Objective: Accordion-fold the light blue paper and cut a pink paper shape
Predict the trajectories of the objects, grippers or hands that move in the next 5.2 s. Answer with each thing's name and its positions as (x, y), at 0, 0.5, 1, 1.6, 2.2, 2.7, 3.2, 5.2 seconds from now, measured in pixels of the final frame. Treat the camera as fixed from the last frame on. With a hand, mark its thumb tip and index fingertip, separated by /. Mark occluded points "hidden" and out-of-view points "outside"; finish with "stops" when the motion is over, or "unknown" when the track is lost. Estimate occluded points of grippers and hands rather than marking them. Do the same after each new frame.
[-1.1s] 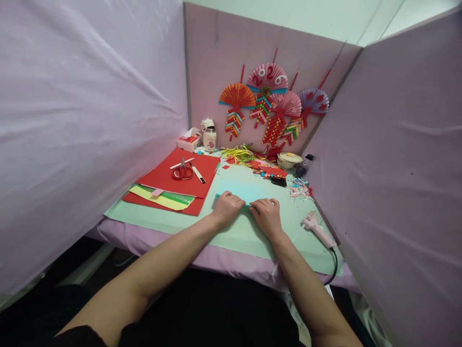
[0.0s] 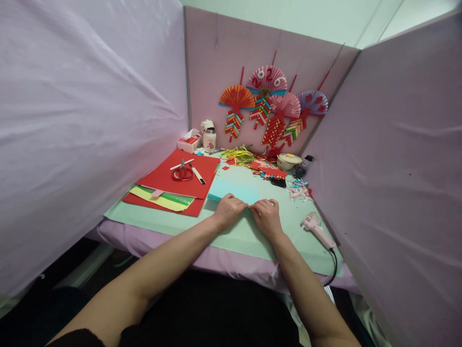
light blue paper sheet: (238, 191) (234, 191) (232, 189) (238, 189) (243, 188) (244, 186) (247, 181) (247, 189)
small pink paper piece: hidden hidden hidden hidden (261, 163) (261, 163) (261, 163) (265, 149)
left hand: (245, 206)/(245, 208) (246, 207)/(246, 209) (244, 205)/(245, 206) (235, 203)/(238, 203) (230, 199)/(230, 202) (229, 199)/(227, 200) (226, 194)/(225, 198) (233, 209)/(238, 204)
right hand: (252, 206)/(252, 211) (253, 205)/(253, 210) (255, 205)/(255, 208) (263, 204)/(259, 207) (270, 206)/(269, 209) (271, 208)/(271, 211) (272, 205)/(269, 209) (268, 151)/(268, 155)

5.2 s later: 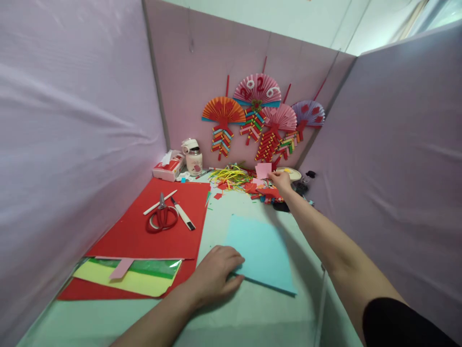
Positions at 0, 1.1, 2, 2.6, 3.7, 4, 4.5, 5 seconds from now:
light blue paper sheet: (260, 253) (269, 266) stops
small pink paper piece: (263, 171) (221, 224) (229, 235) (225, 241) (230, 236) (232, 238) (231, 240) (227, 250)
left hand: (241, 276)/(246, 264) (219, 227)/(212, 228) (227, 241)/(223, 227) (225, 239)/(223, 241) (227, 240)/(224, 239) (228, 245)/(225, 243) (231, 245)/(226, 243) (228, 242)/(224, 244)
right hand: (268, 174)/(267, 177) (237, 207)/(239, 213) (238, 234)/(236, 228) (227, 232)/(228, 232) (224, 237)/(224, 234) (223, 241)/(227, 241) (233, 230)/(234, 234) (228, 236)/(228, 243)

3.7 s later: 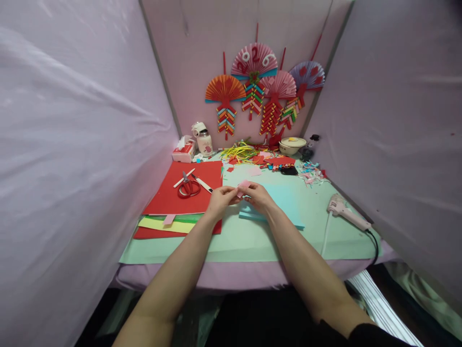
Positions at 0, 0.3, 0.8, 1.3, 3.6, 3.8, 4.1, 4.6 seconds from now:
small pink paper piece: (244, 188) (245, 188) (245, 190) (242, 197) hidden (232, 190) (228, 185) (219, 180)
red-handled scissors: (188, 186) (188, 186) (188, 186) (188, 186) (191, 183) (231, 175) (252, 192) (239, 205)
right hand: (239, 188)/(239, 189) (239, 189)/(242, 191) (246, 181)/(247, 185) (242, 186)/(243, 193) (192, 188)/(196, 186) (221, 182)/(226, 180) (238, 192)/(245, 196) (228, 202)/(234, 208)

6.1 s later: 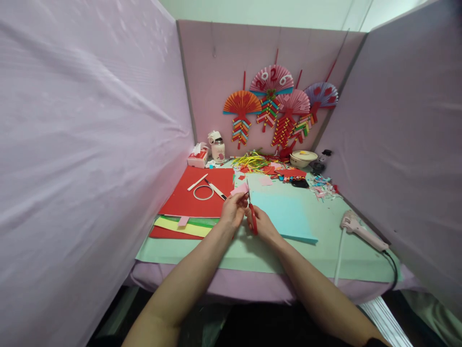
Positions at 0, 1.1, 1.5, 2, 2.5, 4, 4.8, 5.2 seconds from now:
small pink paper piece: (240, 190) (242, 189) (244, 190) (246, 191) (248, 193) (256, 198) stops
red-handled scissors: (253, 214) (255, 213) (259, 215) (264, 217) (269, 222) (287, 236) stops
left hand: (244, 193)/(242, 193) (246, 193)/(244, 193) (247, 194)/(244, 193) (249, 195)/(246, 195) (250, 195)/(246, 195) (257, 194)/(249, 200) (261, 201)/(254, 200) (260, 199)/(252, 200)
right hand: (244, 208)/(247, 217) (246, 207)/(250, 217) (249, 209)/(256, 220) (254, 214)/(262, 223) (258, 218)/(266, 228) (275, 236)/(289, 244) (278, 237)/(291, 247) (279, 237)/(291, 246)

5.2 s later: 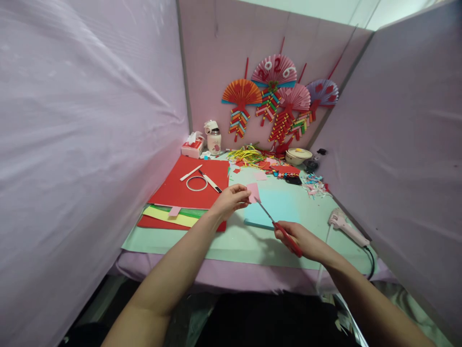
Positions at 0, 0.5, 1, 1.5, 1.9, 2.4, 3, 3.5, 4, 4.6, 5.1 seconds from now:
red-handled scissors: (281, 230) (279, 232) (280, 232) (279, 232) (261, 220) (260, 218) (261, 218) (263, 219) (268, 223) (276, 227) (283, 231)
right hand: (272, 231)/(282, 240) (272, 234)/(278, 241) (272, 233)/(281, 241) (270, 236)/(275, 238) (255, 214)/(252, 224) (255, 211)/(252, 222) (254, 211)/(253, 222) (255, 213)/(256, 223) (259, 218)/(264, 227) (266, 224)/(274, 234) (273, 232)/(281, 240)

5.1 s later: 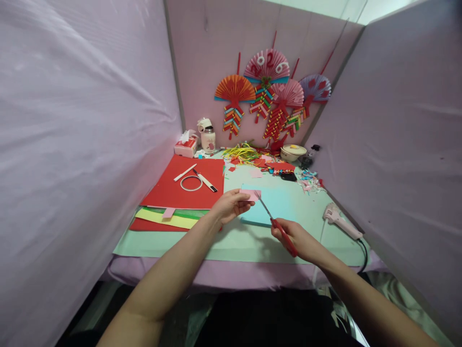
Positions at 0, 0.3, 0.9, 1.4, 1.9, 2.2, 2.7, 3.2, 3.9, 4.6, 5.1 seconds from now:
small pink paper piece: (251, 196) (252, 196) (253, 199) (254, 201) (253, 204) (251, 206) (251, 210) (250, 214) (251, 209) (254, 207) (257, 200)
red-handled scissors: (279, 228) (280, 231) (284, 236) (283, 237) (284, 238) (284, 239) (286, 245) (286, 249) (283, 244) (277, 242) (273, 235)
left hand: (253, 197)/(247, 195) (253, 196)/(250, 195) (255, 194)/(250, 199) (258, 197)/(250, 201) (257, 196)/(247, 203) (257, 196)/(247, 204) (258, 201)/(247, 208) (259, 206)/(248, 212) (255, 201)/(248, 206) (257, 200)/(250, 205) (255, 193)/(250, 199)
right hand: (269, 230)/(277, 237) (271, 233)/(281, 240) (274, 239)/(284, 246) (274, 241)/(280, 247) (275, 242)/(284, 248) (275, 245)/(286, 250) (275, 250)/(291, 254) (276, 255)/(293, 258) (273, 250)/(286, 253) (269, 247)/(273, 251) (269, 232)/(265, 243)

